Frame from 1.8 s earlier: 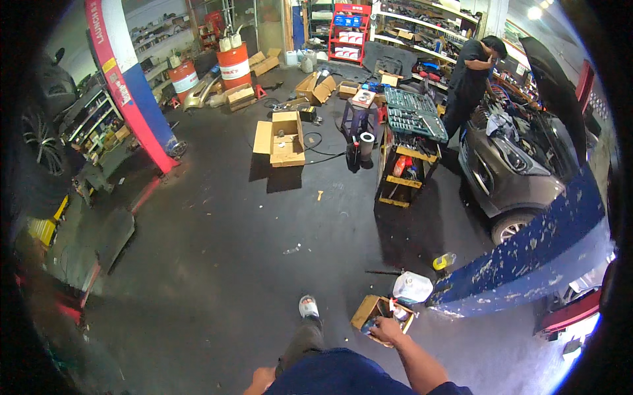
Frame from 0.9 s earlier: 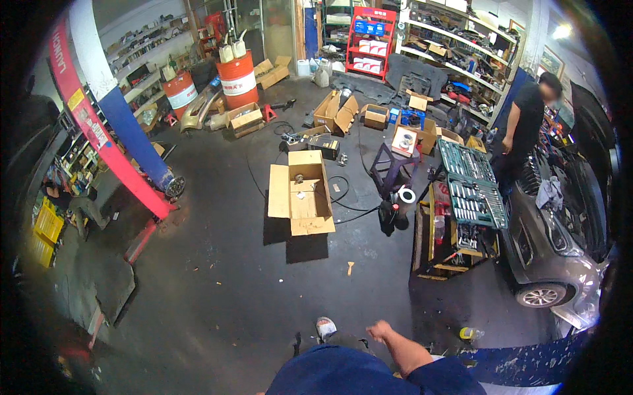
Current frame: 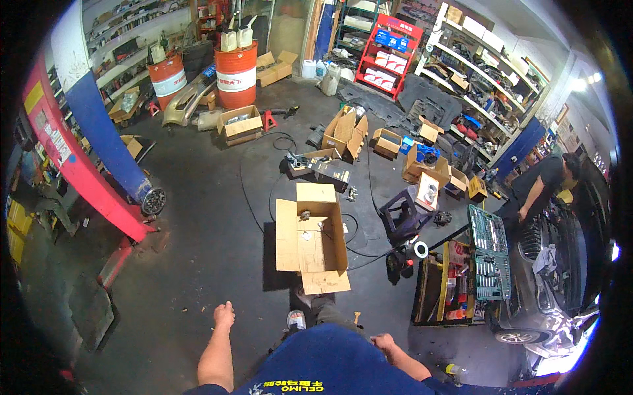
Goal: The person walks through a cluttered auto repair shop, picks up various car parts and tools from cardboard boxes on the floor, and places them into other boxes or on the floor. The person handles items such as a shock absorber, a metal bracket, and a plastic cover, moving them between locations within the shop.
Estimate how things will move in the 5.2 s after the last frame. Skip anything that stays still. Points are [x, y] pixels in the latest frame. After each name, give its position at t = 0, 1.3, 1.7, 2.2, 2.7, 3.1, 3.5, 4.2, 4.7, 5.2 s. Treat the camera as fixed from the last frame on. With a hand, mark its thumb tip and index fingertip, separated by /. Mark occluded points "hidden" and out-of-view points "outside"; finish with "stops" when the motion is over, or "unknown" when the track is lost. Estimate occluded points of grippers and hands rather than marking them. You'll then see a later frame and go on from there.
left hand: [229, 303]/[233, 312] [243, 297]/[241, 302] [249, 219]/[249, 226] [214, 202]/[213, 207] [214, 173]/[211, 178] [220, 154]/[216, 157] [245, 109]/[241, 111] [280, 82]/[277, 81] [291, 79]/[289, 80] [320, 76]/[318, 76]
right hand: [371, 340]/[370, 342] [346, 281]/[344, 283] [349, 247]/[351, 252] [309, 225]/[311, 231] [291, 179]/[294, 185] [286, 170]/[288, 174] [303, 120]/[302, 124] [298, 114]/[297, 118] [311, 110]/[311, 112] [328, 97]/[326, 98]

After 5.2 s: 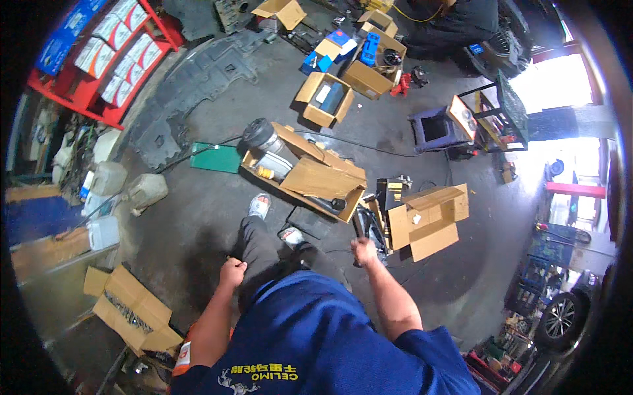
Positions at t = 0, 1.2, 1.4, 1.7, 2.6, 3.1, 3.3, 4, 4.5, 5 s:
torn cardboard flap with label: [318, 181] [323, 182] [328, 191] [313, 207] [303, 187] [330, 215] [345, 226] [304, 263] [352, 271] [444, 247]
white cabin air filters: [274, 166] [274, 166] [274, 166] [274, 166] [281, 174] [287, 185] [302, 201] [317, 258] [346, 281] [439, 250]
left hand: [243, 263]/[240, 266] [294, 170]/[293, 158] [305, 177]/[305, 174] [286, 202]/[290, 200] [268, 167]/[266, 167] [297, 202]/[294, 201] [300, 214]/[297, 211] [318, 292]/[321, 285] [332, 312]/[348, 316] [288, 250]/[295, 230]
right hand: [350, 244]/[352, 247] [281, 318]/[280, 321] [277, 313]/[275, 316] [281, 302]/[278, 305] [281, 295]/[280, 297] [280, 300]/[277, 300] [285, 297]/[283, 297] [332, 286]/[322, 279] [345, 306]/[341, 304] [451, 275]/[448, 279]

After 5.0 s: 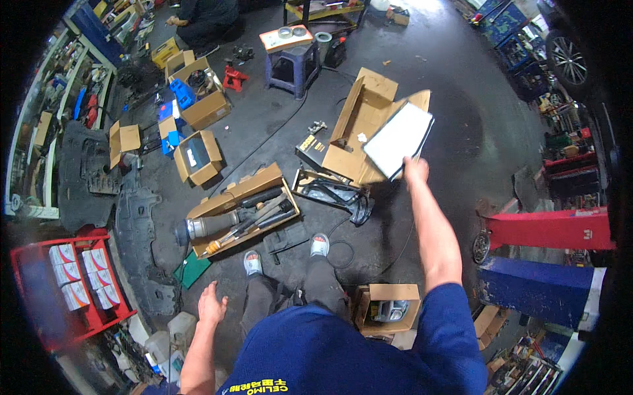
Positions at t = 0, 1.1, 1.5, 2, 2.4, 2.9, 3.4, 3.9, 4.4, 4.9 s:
torn cardboard flap with label: [398, 133] [349, 112] stops
white cabin air filters: [399, 140] [360, 126] stops
black plastic air box cover: [287, 237] [287, 237] [287, 237] [287, 237] [287, 237] [287, 237] [287, 237] [292, 248] [283, 251] [286, 212]
left hand: [227, 298]/[217, 282] [228, 294]/[223, 291] [242, 315]/[242, 318] [234, 298]/[235, 302] [235, 302]/[236, 306] [240, 303]/[241, 307] [264, 301]/[251, 298] [258, 312]/[247, 308] [259, 302]/[249, 299] [239, 296]/[234, 294]
right hand: [403, 161]/[409, 164] [329, 251]/[329, 254] [319, 244]/[321, 246] [331, 247]/[334, 251] [325, 242]/[327, 246] [328, 248]/[330, 251] [286, 269]/[290, 269] [271, 258]/[276, 258] [286, 253]/[290, 261] [306, 210]/[293, 221]

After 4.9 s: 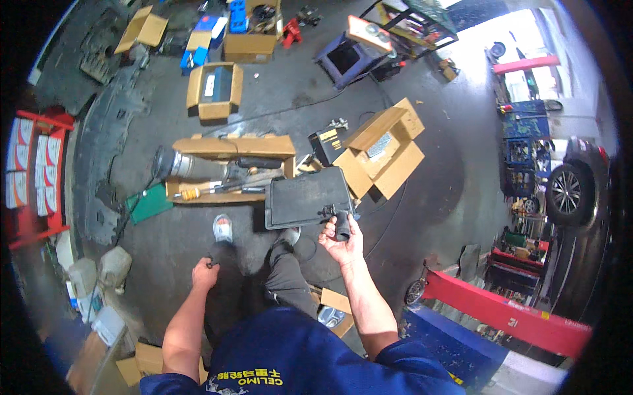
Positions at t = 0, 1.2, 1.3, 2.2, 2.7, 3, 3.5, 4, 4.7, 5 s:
black plastic air box cover: [309, 199] [349, 218] [352, 227] [286, 316] [331, 319] stops
left hand: [217, 267]/[209, 261] [203, 242]/[198, 232] [204, 240]/[198, 231] [253, 218]/[251, 214] [233, 228]/[230, 217] [248, 234]/[244, 223] [224, 237]/[221, 225] [254, 258]/[246, 246] [197, 265]/[191, 265] [199, 255]/[194, 258]
right hand: [351, 215]/[336, 220] [336, 298]/[346, 295] [337, 304]/[348, 301] [280, 347]/[280, 350] [309, 330]/[310, 333] [285, 303]/[283, 301] [295, 321]/[288, 323] [291, 300]/[288, 302] [320, 277]/[317, 281] [310, 263]/[309, 265]

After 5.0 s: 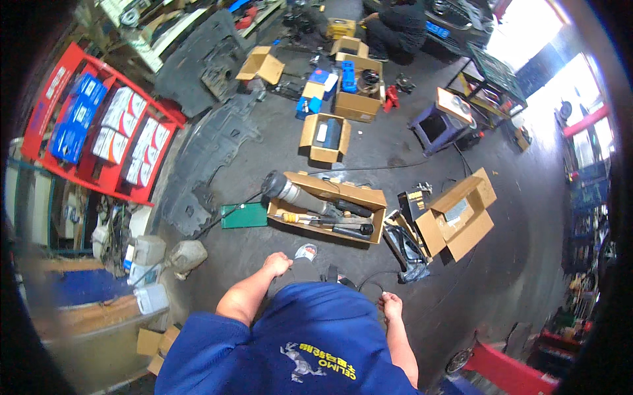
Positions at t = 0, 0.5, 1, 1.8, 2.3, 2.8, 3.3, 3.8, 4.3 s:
long cardboard box of shock absorbers: [326, 208] [326, 208] [326, 208] [326, 208] [331, 212] [325, 247] [337, 255] stops
left hand: [292, 263]/[286, 265] [284, 260]/[280, 263] [284, 259]/[280, 259] [297, 313]/[291, 294] [292, 310]/[287, 294] [293, 313]/[290, 298] [289, 303]/[287, 288] [242, 292]/[249, 275] [225, 292]/[235, 276]
right hand: [384, 293]/[382, 295] [375, 303]/[374, 307] [362, 299]/[361, 302] [350, 262]/[356, 258] [355, 250]/[355, 249] [336, 296]/[336, 295] [344, 300]/[347, 296] [283, 300]/[287, 296] [244, 297]/[249, 296]

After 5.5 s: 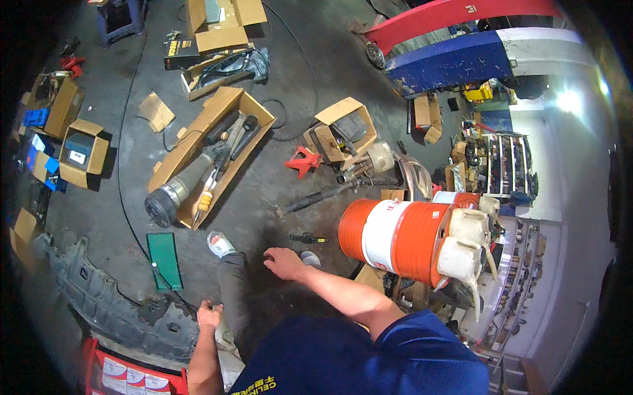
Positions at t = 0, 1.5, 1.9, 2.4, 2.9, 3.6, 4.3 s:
long cardboard box of shock absorbers: [211, 156] [211, 156] [211, 161] [232, 179] [263, 209] [306, 209] [324, 218]
left hand: [222, 307]/[210, 303] [274, 298]/[257, 300] [273, 307]/[258, 307] [274, 309]/[258, 308] [268, 316]/[251, 315] [283, 293]/[270, 289] [304, 242]/[297, 240]
right hand: [266, 262]/[267, 255] [224, 199]/[222, 194] [220, 201]/[219, 200] [256, 219]/[255, 217] [299, 252]/[298, 251] [306, 264]/[306, 261] [365, 266]/[361, 266]

